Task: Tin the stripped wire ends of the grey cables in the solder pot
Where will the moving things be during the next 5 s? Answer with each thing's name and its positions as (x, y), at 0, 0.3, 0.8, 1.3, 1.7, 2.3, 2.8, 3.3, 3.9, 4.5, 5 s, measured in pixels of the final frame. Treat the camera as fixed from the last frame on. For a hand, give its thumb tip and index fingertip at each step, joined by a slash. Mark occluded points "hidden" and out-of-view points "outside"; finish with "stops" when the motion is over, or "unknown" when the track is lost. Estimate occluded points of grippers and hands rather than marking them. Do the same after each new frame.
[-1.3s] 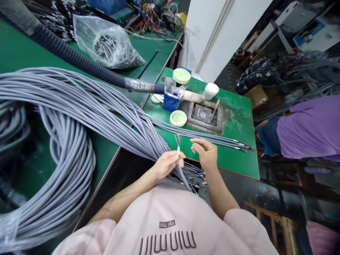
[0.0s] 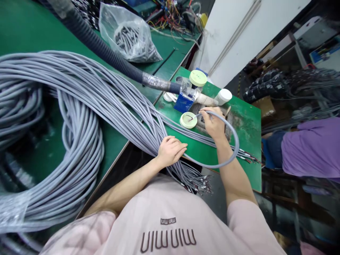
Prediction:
grey cable with stripped wire ends: (229, 160) (229, 158) (241, 157) (233, 153) (240, 174) (204, 178) (204, 180) (204, 182) (204, 183) (202, 183) (199, 180)
left hand: (185, 148)/(187, 145) (185, 149)/(187, 146) (184, 149)/(187, 144) (184, 149)/(188, 144) (185, 149)/(188, 144) (196, 157)/(199, 160) (204, 163)/(198, 167) (208, 158)/(196, 167) (207, 159)/(195, 167) (205, 159)/(195, 166) (200, 155)/(197, 164)
right hand: (202, 112)/(199, 112) (200, 110)/(198, 111) (230, 111)/(227, 112) (227, 111)/(225, 111) (231, 123)/(226, 120) (207, 172)/(202, 165) (201, 172)/(198, 181) (202, 174)/(197, 181) (201, 174)/(195, 182) (199, 173)/(195, 180) (195, 170)/(195, 178)

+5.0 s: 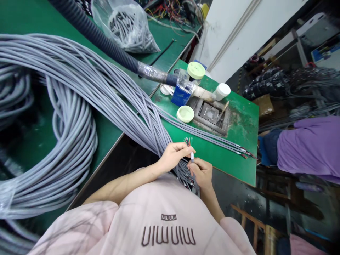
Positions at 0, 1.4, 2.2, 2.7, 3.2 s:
left hand: (194, 147)/(191, 156) (193, 144)/(186, 147) (193, 144)/(186, 146) (194, 144)/(184, 148) (193, 143)/(186, 145)
right hand: (189, 162)/(190, 171) (195, 162)/(188, 170) stops

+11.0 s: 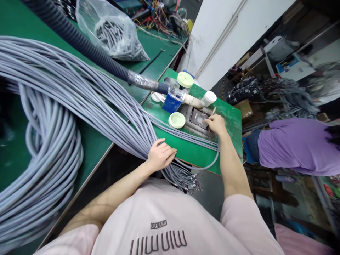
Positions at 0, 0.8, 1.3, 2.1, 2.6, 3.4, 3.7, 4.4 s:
grey cable with stripped wire ends: (211, 164) (204, 144) hidden hidden hidden hidden hidden hidden
grey cable with stripped wire ends: hidden hidden (216, 173) (190, 175) (187, 178) (179, 176) (178, 170) (178, 168)
left hand: (174, 153)/(177, 151) (191, 146)/(191, 142) (187, 165)/(184, 163) (198, 159)/(189, 162) (188, 155)/(185, 152) (179, 156)/(179, 154) (176, 152)/(173, 151) (176, 154)/(176, 154)
right hand: (206, 120)/(207, 124) (207, 186)/(204, 187) (232, 164)/(224, 158) (186, 173)/(177, 177) (185, 170)/(180, 177) (174, 170)/(177, 182) (172, 169)/(176, 179) (171, 169)/(176, 178)

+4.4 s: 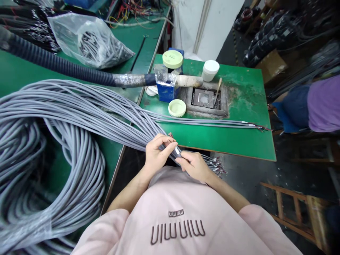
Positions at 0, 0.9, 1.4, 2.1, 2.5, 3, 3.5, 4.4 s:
grey cable with stripped wire ends: (182, 157) (203, 162) (195, 149) (204, 148) (204, 137) (204, 135) (211, 132) (218, 125)
left hand: (176, 144)/(175, 144) (195, 146)/(191, 146) (189, 142)/(184, 142) (176, 138)/(176, 137) stops
right hand: (176, 159)/(183, 167) (196, 146)/(193, 143) (191, 140)/(189, 142) (192, 107)/(199, 114) (182, 102)/(187, 105) (179, 104)/(182, 107) (189, 97)/(193, 102) (210, 96)/(211, 100)

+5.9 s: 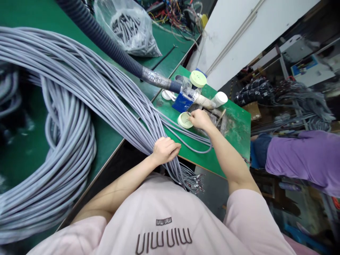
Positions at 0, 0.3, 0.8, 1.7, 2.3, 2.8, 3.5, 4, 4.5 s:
grey cable with stripped wire ends: (205, 152) (211, 153) (213, 148) (215, 172) (208, 176) (206, 174) (193, 189) (194, 187) (190, 184)
left hand: (179, 147)/(180, 147) (180, 147)/(180, 147) (179, 147)/(180, 146) (182, 146)/(182, 147) (201, 149)/(200, 148) (205, 156)/(204, 151) (204, 181)/(202, 184) (205, 179)/(199, 181) (200, 174)/(195, 177)
right hand: (190, 118)/(190, 120) (201, 115)/(203, 122) (213, 119)/(214, 125) (214, 138)/(216, 148) (205, 153)/(200, 154) (207, 161)/(210, 148) (194, 157)/(191, 163) (198, 158)/(200, 166) (201, 161)/(200, 160)

